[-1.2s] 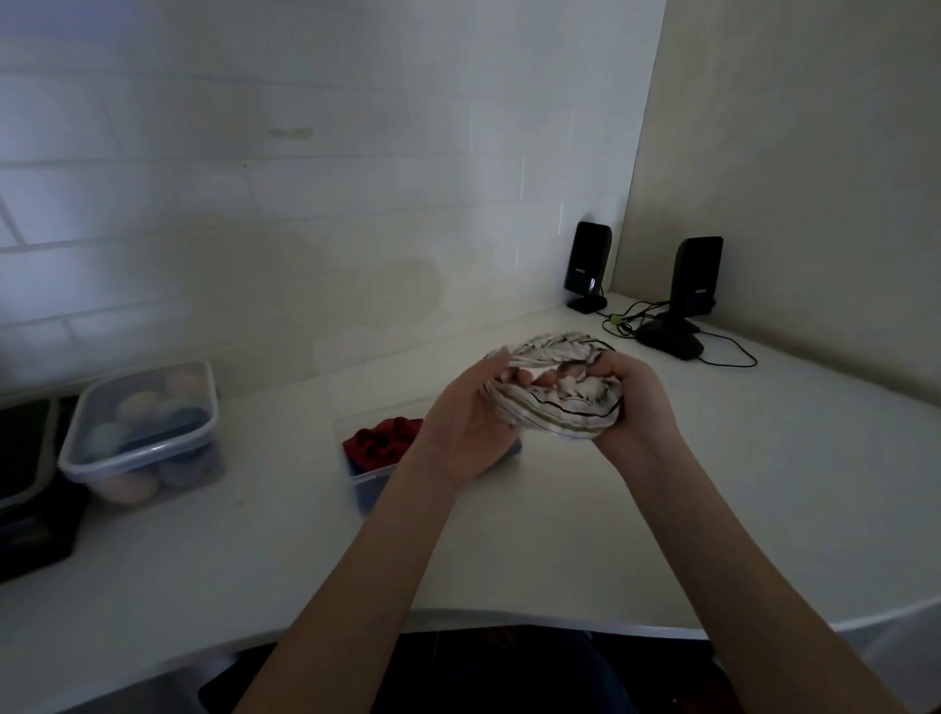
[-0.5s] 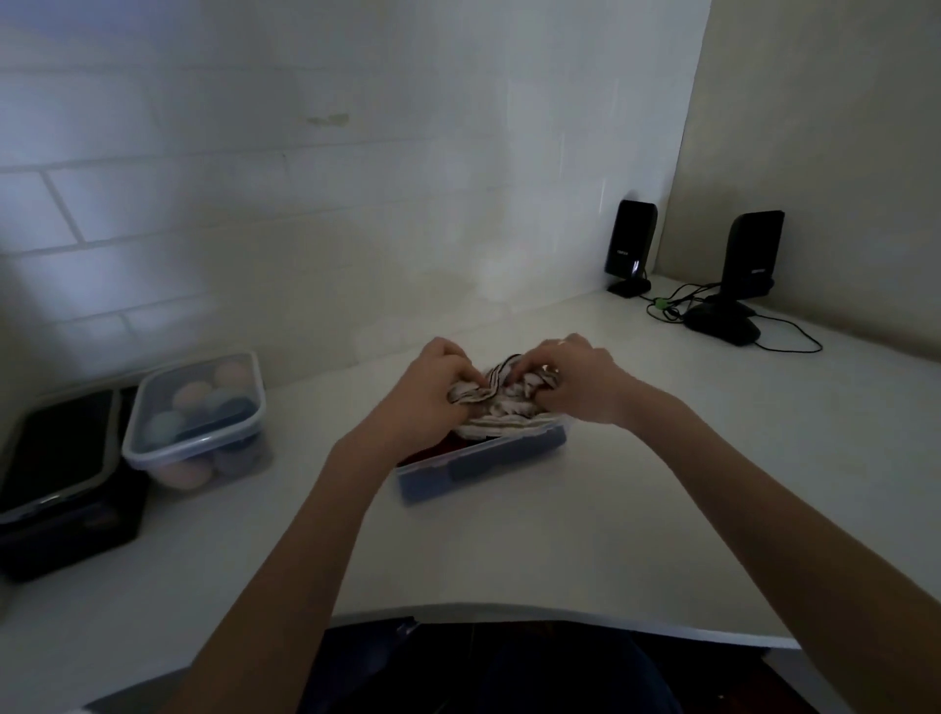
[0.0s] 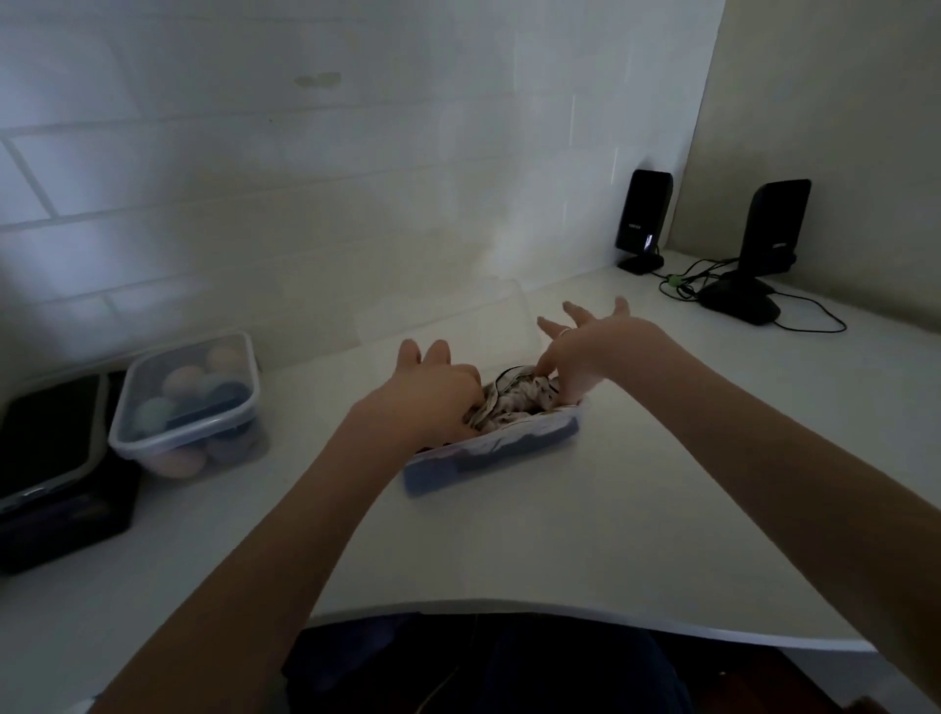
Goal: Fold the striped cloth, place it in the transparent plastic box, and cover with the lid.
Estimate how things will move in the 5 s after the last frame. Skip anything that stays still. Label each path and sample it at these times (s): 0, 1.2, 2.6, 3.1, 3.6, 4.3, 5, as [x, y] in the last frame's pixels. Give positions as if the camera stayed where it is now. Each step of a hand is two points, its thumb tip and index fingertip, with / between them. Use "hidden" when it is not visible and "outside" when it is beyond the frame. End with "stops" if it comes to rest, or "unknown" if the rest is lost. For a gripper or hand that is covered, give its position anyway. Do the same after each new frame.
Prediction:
left hand: [482, 420]/[469, 406] [501, 427]/[503, 390] [344, 359]/[400, 385] [425, 415]/[409, 390] [448, 428]/[442, 399] [362, 377]/[331, 333] [333, 360]/[318, 333]
right hand: [560, 403]/[532, 362] [549, 404]/[511, 381] [591, 310]/[549, 354] [539, 388]/[526, 349] [499, 419]/[489, 377] [369, 364]/[357, 337] [380, 309]/[363, 300]

